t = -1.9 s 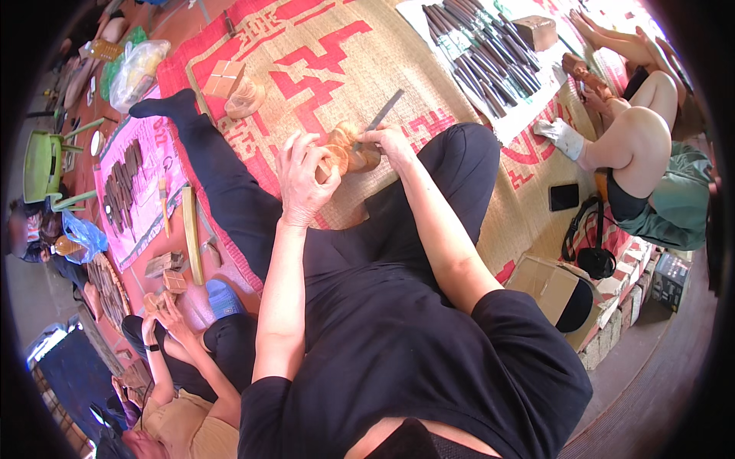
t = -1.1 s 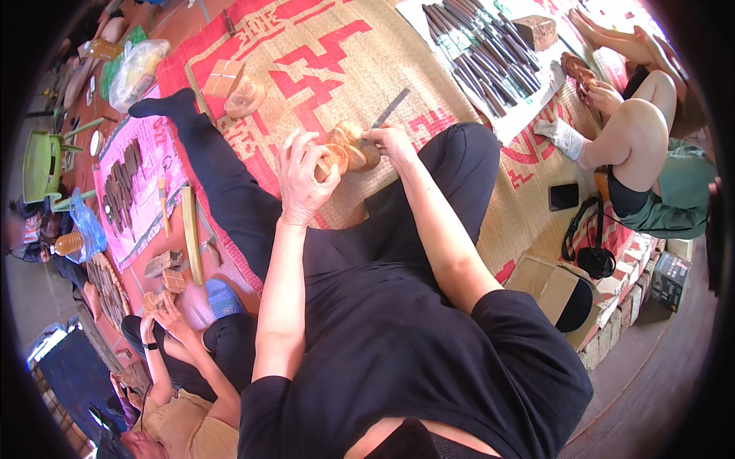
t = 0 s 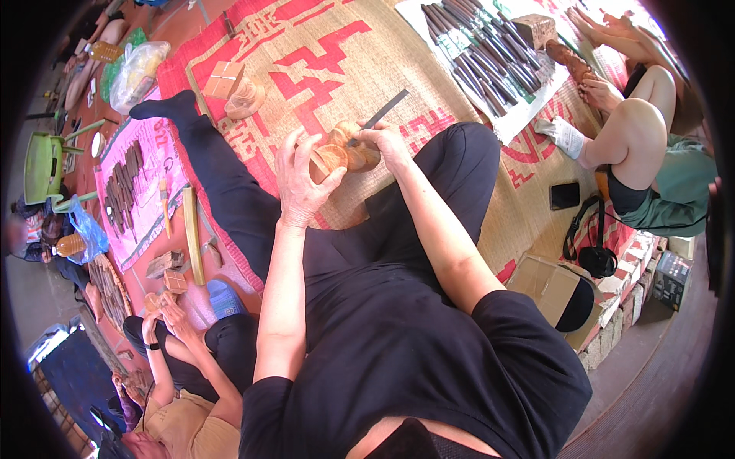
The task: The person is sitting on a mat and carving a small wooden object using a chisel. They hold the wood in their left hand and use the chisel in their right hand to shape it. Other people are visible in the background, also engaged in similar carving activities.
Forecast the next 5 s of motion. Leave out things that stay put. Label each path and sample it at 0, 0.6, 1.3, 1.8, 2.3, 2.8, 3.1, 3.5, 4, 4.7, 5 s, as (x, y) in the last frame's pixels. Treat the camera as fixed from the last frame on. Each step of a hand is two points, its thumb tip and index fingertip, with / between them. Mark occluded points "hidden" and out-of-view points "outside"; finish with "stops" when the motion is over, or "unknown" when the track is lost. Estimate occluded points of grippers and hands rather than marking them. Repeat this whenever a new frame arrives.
light brown carved wooden figurine: (343, 154) (333, 162) (327, 162) (335, 155) (322, 148) (326, 146) stops
flat dark metal chisel: (380, 115) (394, 107) (394, 107) (388, 113) (381, 118) (365, 119) (364, 121) (362, 121) (372, 118) stops
left hand: (341, 169)/(318, 138) (308, 159)/(292, 124) (305, 158)/(293, 125) (336, 151)/(330, 116) (315, 131)/(293, 109) (324, 127)/(301, 106) (332, 133)/(311, 112) stops
right hand: (359, 134)/(359, 129) (373, 120)/(376, 121) (371, 122)/(376, 117) (365, 128)/(368, 125) (357, 134)/(359, 130) (340, 139)/(342, 133) (341, 141)/(341, 131) (340, 142)/(339, 135) (346, 136)/(347, 127) stops

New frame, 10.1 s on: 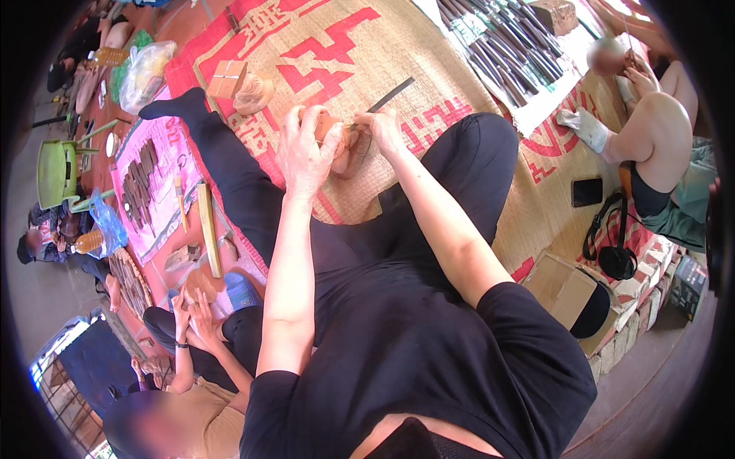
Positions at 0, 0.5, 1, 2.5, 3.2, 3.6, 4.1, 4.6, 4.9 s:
flat dark metal chisel: (381, 102) (389, 101) (381, 105) (384, 107) (392, 106) (387, 107) (389, 110) (397, 103) (393, 109)
right hand: (356, 118)/(360, 123) (362, 117)/(365, 121) (356, 123)/(358, 125) (363, 120)/(365, 125) (365, 116)/(368, 122) (361, 119)/(365, 125) (363, 121)/(368, 127) (374, 117)/(377, 122) (367, 120)/(371, 127)

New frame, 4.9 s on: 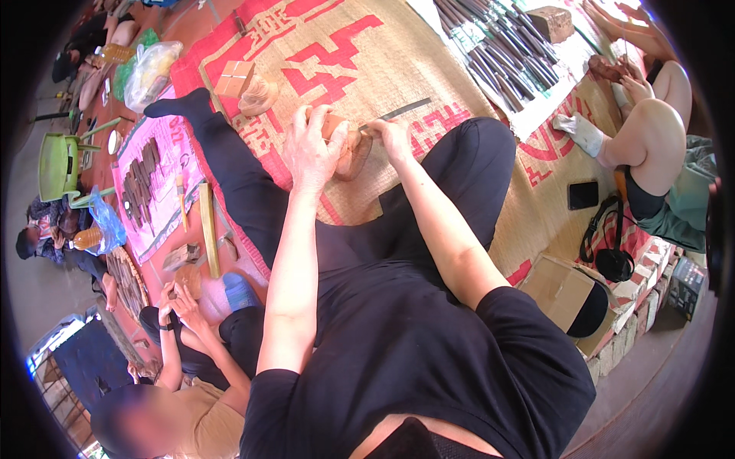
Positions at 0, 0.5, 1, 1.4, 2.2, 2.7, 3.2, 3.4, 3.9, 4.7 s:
flat dark metal chisel: (394, 114) (395, 108) (386, 110) (385, 110) (383, 113) (387, 110) (383, 110) stops
right hand: (368, 124)/(372, 131) (371, 120)/(374, 125) (363, 122)/(366, 126) (362, 123)/(363, 130) (360, 124)/(364, 129) (363, 121)/(367, 129) (362, 128)/(364, 130) (364, 124)/(364, 123) (355, 116)/(358, 113) (359, 120)/(361, 121)

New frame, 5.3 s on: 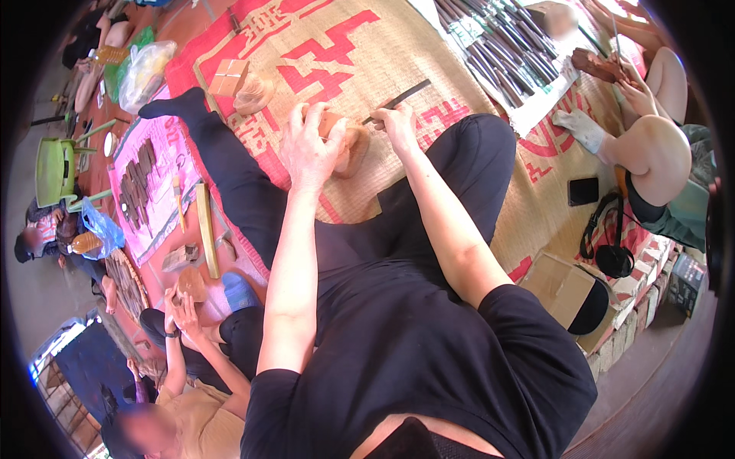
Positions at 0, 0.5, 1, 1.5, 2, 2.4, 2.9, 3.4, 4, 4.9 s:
flat dark metal chisel: (396, 101) (383, 105) (389, 105) (399, 102) (391, 116) (393, 119) (398, 117) (390, 116) (390, 124) (397, 116)
right hand: (374, 112)/(376, 111) (362, 118)/(364, 118) (369, 116)/(369, 115) (374, 111)/(377, 109) (369, 123)/(373, 121) (372, 121)/(376, 120) (378, 117)/(381, 117) (369, 122)/(372, 119) (361, 130)/(363, 127) (368, 122)/(373, 124)

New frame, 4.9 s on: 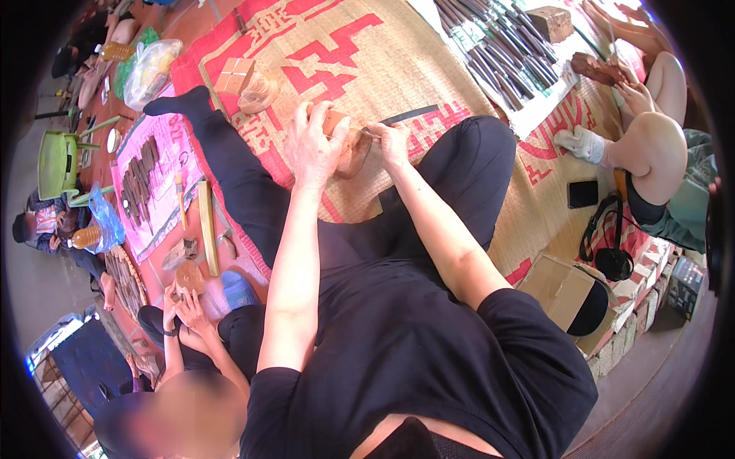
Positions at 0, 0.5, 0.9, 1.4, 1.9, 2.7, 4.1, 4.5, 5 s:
light brown carved wooden figurine: (346, 140) (344, 139) (344, 140) (346, 139) (345, 140) (343, 140) (333, 162) (335, 164) (345, 166)
flat dark metal chisel: (399, 118) (392, 116) (394, 117) (398, 117) (398, 112) (386, 113) (411, 104) (399, 101) (390, 109)
left hand: (344, 121)/(329, 106) (343, 120)/(328, 107) (342, 122)/(328, 107) (345, 121)/(331, 106) (344, 122)/(329, 107) (343, 121)/(327, 106) (338, 179)/(312, 165) (337, 185)/(314, 169) (354, 188)/(334, 172)
right hand: (370, 124)/(374, 126) (363, 126)/(363, 124) (364, 126)/(368, 124) (369, 124)/(376, 123) (368, 119)/(372, 120) (362, 123)/(365, 123) (384, 114)/(385, 112) (377, 118)/(378, 114) (370, 127)/(374, 126)

